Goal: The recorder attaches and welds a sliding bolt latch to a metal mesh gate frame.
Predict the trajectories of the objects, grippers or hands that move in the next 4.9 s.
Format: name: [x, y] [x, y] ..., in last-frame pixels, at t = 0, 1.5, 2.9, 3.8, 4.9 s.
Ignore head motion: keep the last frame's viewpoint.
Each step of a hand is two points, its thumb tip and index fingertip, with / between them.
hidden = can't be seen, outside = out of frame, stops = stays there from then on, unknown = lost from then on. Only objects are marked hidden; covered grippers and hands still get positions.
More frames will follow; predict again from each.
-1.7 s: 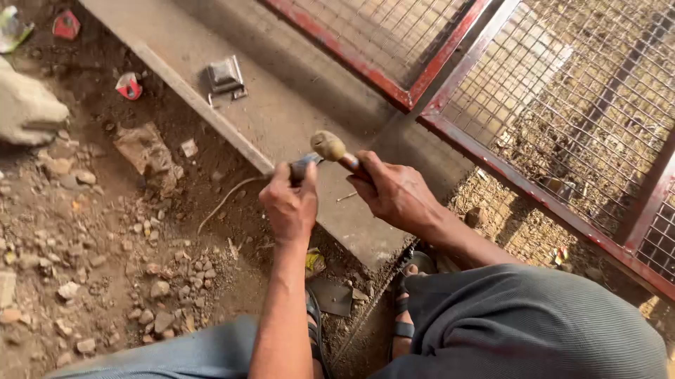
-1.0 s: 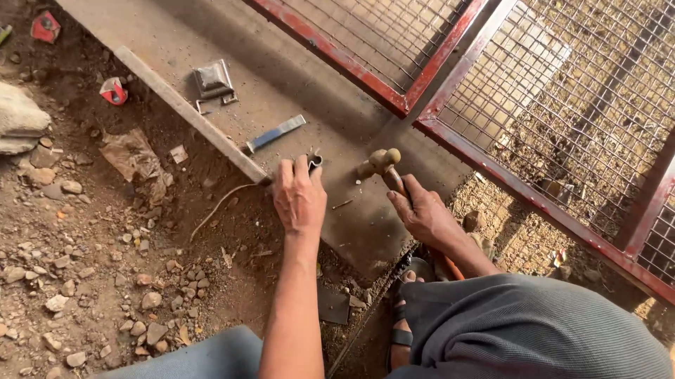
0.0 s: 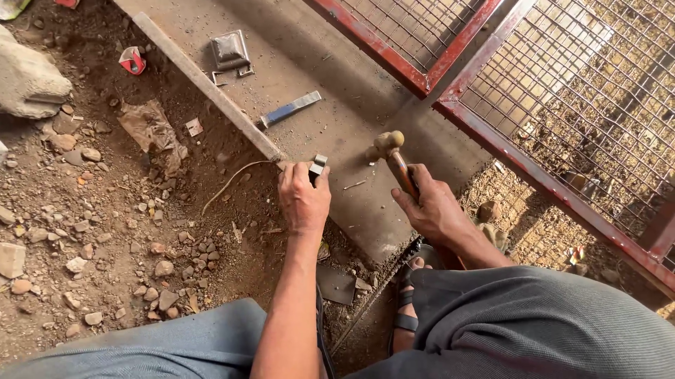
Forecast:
ball-peen hammer with wooden handle: [401, 168] [366, 152] [343, 166] [349, 165] [414, 158]
small looped metal latch bracket: [317, 166] [258, 157] [315, 167] [315, 178] [340, 148]
left hand: [326, 169]/[312, 167] [261, 162]/[250, 155] [320, 171]/[306, 167] [313, 175]/[306, 173] [329, 138]/[331, 148]
right hand: [395, 192]/[407, 178] [367, 171]/[375, 155] [359, 178]/[353, 156] [357, 183]/[360, 164] [417, 179]/[425, 154]

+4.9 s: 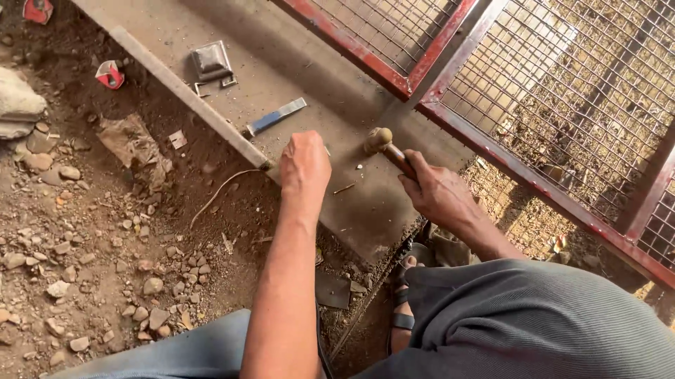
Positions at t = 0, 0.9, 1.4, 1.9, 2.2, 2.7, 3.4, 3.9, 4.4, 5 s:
ball-peen hammer with wooden handle: [399, 159] [399, 160] [398, 161] [397, 162] [394, 162] [356, 155] [358, 159] [365, 169] [412, 155] [411, 159]
small looped metal latch bracket: [326, 153] [324, 151] [317, 157] [314, 157] [326, 160] [322, 165] [323, 162] [318, 179] [318, 151] [315, 154]
left hand: [315, 144]/[316, 154] [328, 157]/[320, 156] [328, 164]/[306, 150] [308, 165]/[321, 157] [333, 173]/[331, 152] [319, 164]/[302, 137] [317, 166]/[292, 134] [314, 174]/[279, 141] [313, 152]/[308, 157] [297, 157]/[291, 149]
right hand: [402, 179]/[408, 155] [400, 183]/[408, 161] [398, 182]/[406, 159] [397, 184]/[405, 161] [394, 184]/[402, 159] [367, 179]/[363, 139] [380, 179]/[375, 156] [373, 187]/[362, 146] [412, 180]/[416, 140] [411, 185]/[414, 144]

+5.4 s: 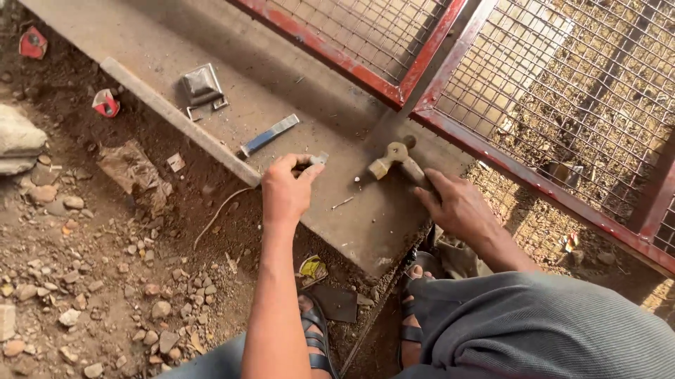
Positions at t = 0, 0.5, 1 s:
ball-peen hammer with wooden handle: [415, 173] [417, 177] [422, 186]
small looped metal latch bracket: [317, 161] [356, 160] [389, 126]
left hand: [318, 170]/[311, 163] [349, 166]/[353, 153] [383, 124]/[389, 122]
right hand: [418, 195]/[424, 172] [422, 208]/[424, 176] [422, 214]/[428, 178]

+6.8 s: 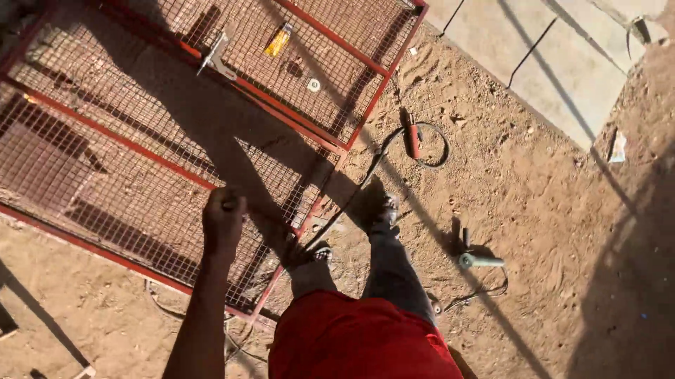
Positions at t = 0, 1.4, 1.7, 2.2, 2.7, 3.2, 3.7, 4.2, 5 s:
ball-peen hammer with wooden handle: hidden [326, 81] [277, 92] [280, 100] stops
small looped metal latch bracket: [230, 204] hidden [249, 148] [203, 111] [202, 104] [206, 100] [213, 97] stops
steel sliding bolt with hasp: [215, 55] [215, 55] [215, 55] [215, 55] [221, 82] stops
left hand: [245, 197]/[241, 191] [330, 194]/[326, 189] [254, 148]/[252, 146] [201, 109]/[199, 107] [201, 104]/[200, 100] [208, 102]/[204, 98] [214, 96]/[206, 93] stops
right hand: [430, 371]/[433, 369] [325, 90]/[314, 78] [271, 92]/[265, 80] [279, 100]/[277, 90] [244, 101]/[241, 95] stops

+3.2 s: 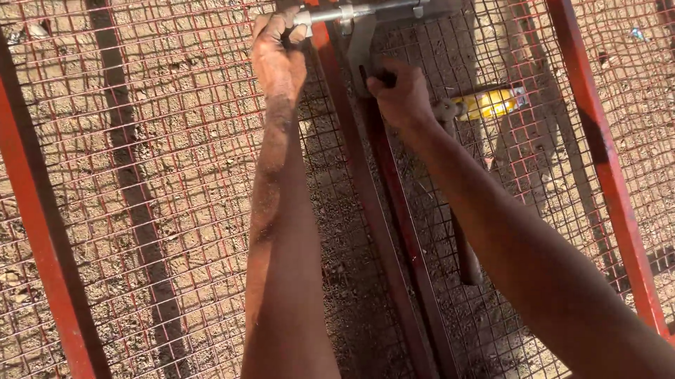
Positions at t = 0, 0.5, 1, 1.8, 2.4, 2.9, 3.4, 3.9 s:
small looped metal latch bracket: [298, 24] [319, 25] [316, 24] [315, 23] [314, 28] [318, 25] [322, 30] [322, 31]
steel sliding bolt with hasp: [363, 21] [368, 23] [368, 23] [370, 22] [370, 24] [367, 35] stops
left hand: [298, 33]/[298, 13] [321, 28]/[313, 2] [318, 31]/[315, 9] [331, 14]/[318, 11] [326, 23]/[313, 20] [331, 26]/[319, 7] [335, 38]/[320, 9] [338, 38]/[319, 13]
right hand: [369, 81]/[375, 64] [377, 80]/[377, 61] [377, 78]/[379, 54] [382, 79]/[381, 59] [385, 84]/[387, 57] [424, 2]/outside [421, 8]/[417, 13] [421, 8]/[417, 8]

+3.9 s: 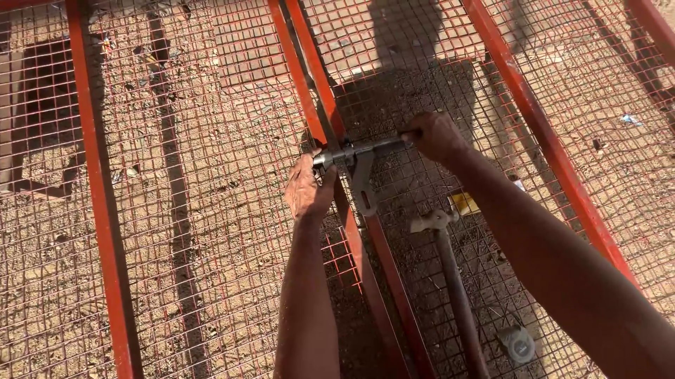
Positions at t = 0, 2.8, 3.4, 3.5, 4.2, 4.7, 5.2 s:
small looped metal latch bracket: [322, 163] [305, 287] [289, 255] [302, 260] [402, 242] hidden hidden
left hand: [334, 167]/[318, 150] [267, 290]/[316, 241] [305, 250]/[309, 251] [311, 266]/[317, 253] [412, 253]/[403, 233] [427, 236]/[419, 222] [428, 240]/[420, 221]

